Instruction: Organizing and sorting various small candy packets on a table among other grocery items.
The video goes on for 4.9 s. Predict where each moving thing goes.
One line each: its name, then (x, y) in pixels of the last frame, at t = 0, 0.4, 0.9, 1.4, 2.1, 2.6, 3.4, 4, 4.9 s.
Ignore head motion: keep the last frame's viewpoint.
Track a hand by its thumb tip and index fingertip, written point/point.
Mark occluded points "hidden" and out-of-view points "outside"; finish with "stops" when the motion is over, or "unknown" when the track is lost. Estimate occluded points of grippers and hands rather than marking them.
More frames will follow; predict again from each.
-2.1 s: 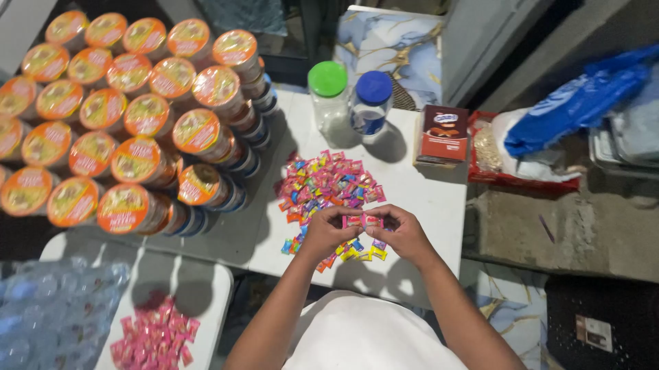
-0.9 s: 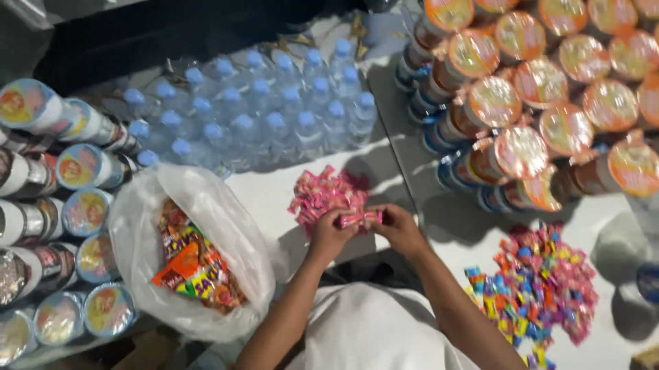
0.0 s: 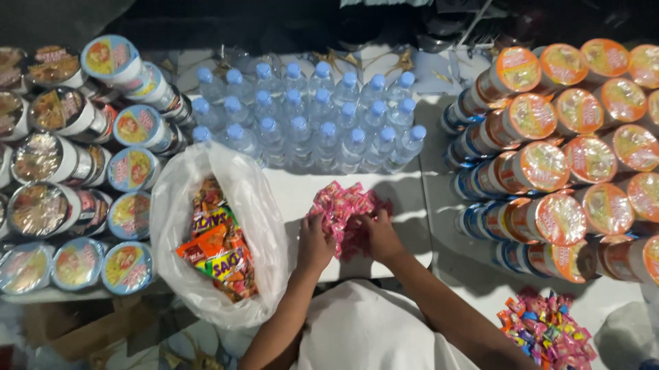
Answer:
left hand: (333, 235)/(321, 211) (355, 232)/(353, 212) (472, 316)/(485, 299) outside outside outside outside outside outside
right hand: (358, 241)/(356, 214) (370, 240)/(378, 212) (479, 332)/(510, 314) outside outside outside outside outside outside

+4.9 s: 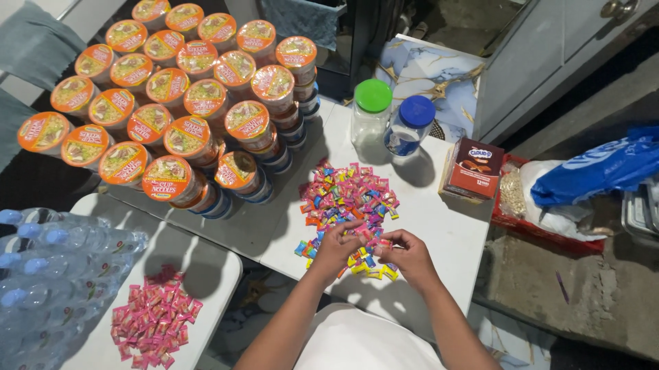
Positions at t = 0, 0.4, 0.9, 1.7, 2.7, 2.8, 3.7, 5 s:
pink candy packet: (364, 235) (369, 238) (340, 255) (150, 323) (133, 331) (133, 334) hidden hidden
pink candy packet: (382, 245) (382, 244) (357, 247) (183, 293) hidden hidden hidden hidden
left hand: (364, 239)/(363, 224) (369, 246)/(364, 236) (347, 263)/(347, 249) (161, 323)/(151, 316) (144, 325)/(123, 328) (146, 327)/(122, 332) (168, 330)/(132, 331) (267, 263)/(264, 252)
right hand: (379, 251)/(381, 240) (376, 251)/(379, 240) (356, 252)/(354, 240) (188, 301)/(183, 290) (158, 304)/(148, 295) (162, 300)/(143, 292) (180, 310)/(147, 306) (285, 268)/(287, 251)

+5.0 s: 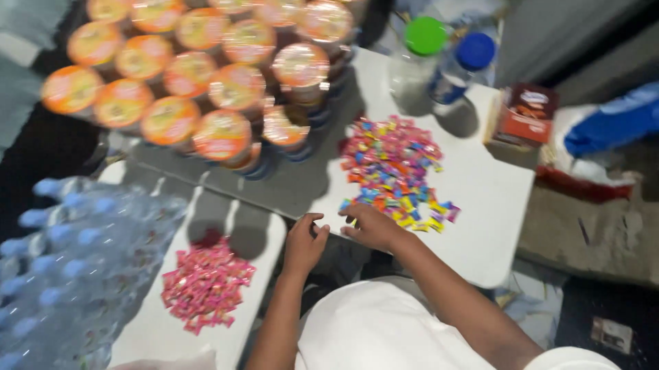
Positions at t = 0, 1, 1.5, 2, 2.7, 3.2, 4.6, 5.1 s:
pink candy packet: hidden hidden hidden hidden hidden hidden (397, 179) (414, 183)
pink candy packet: hidden hidden hidden hidden hidden hidden (417, 187) (434, 190)
left hand: (326, 227)/(320, 216) (390, 236)/(385, 189) (384, 220)/(384, 191) (384, 212)/(385, 190) (393, 199)/(398, 180) (397, 187)/(393, 178) (399, 185)/(403, 174) (415, 192)/(421, 179)
right hand: (343, 231)/(341, 214) (420, 233)/(429, 198) (407, 227)/(409, 200) (416, 223)/(422, 198) (396, 213)/(400, 196) (405, 188)/(411, 173) (421, 186)/(417, 181) (432, 194)/(430, 183)

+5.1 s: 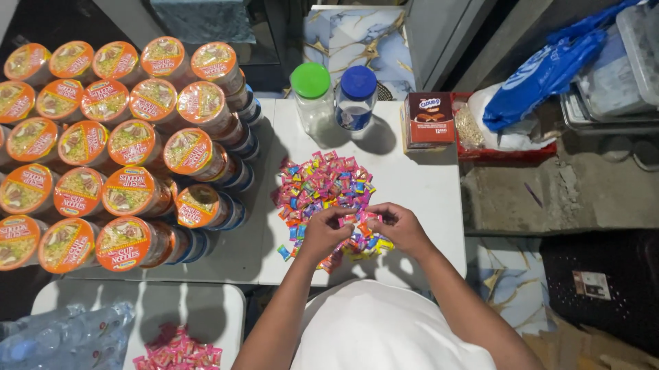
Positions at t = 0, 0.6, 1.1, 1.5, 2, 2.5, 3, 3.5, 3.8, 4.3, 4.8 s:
pink candy packet: (349, 219) (382, 221) (392, 222) (394, 217) (376, 227) (269, 303) outside hidden hidden hidden hidden
pink candy packet: (372, 218) (405, 218) (416, 216) (418, 212) (398, 214) (294, 270) (205, 366) hidden hidden hidden hidden
left hand: (353, 227)/(355, 212) (388, 227)/(387, 214) (401, 228)/(395, 214) (401, 222)/(396, 208) (383, 230)/(376, 215) (279, 304)/(267, 292) outside outside outside outside outside
right hand: (371, 223)/(367, 212) (403, 226)/(400, 213) (416, 226)/(412, 212) (417, 220)/(413, 207) (401, 222)/(397, 208) (303, 277)/(292, 264) outside/(200, 364) (186, 364)/outside outside outside outside

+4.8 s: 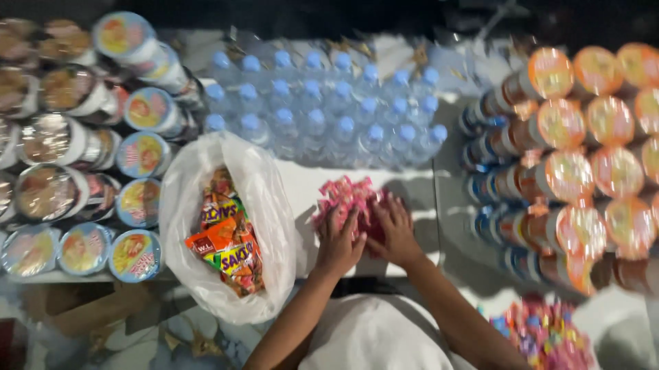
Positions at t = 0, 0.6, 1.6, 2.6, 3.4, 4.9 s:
left hand: (364, 235)/(356, 207) (425, 279)/(436, 261) outside outside outside outside
right hand: (366, 240)/(375, 203) (429, 292)/(470, 269) outside outside outside outside

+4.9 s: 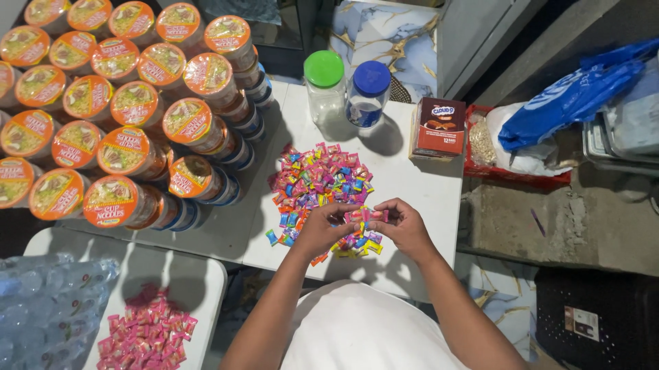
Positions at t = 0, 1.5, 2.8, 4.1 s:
pink candy packet: (355, 216) (157, 356) hidden hidden
pink candy packet: (378, 215) (182, 325) hidden hidden
left hand: (359, 227)/(359, 210) (153, 364)/(149, 352) (144, 355)/(111, 356) (141, 362)/outside
right hand: (371, 224)/(375, 211) (185, 334)/(177, 323) (153, 346)/(116, 339) (156, 350)/(116, 337)

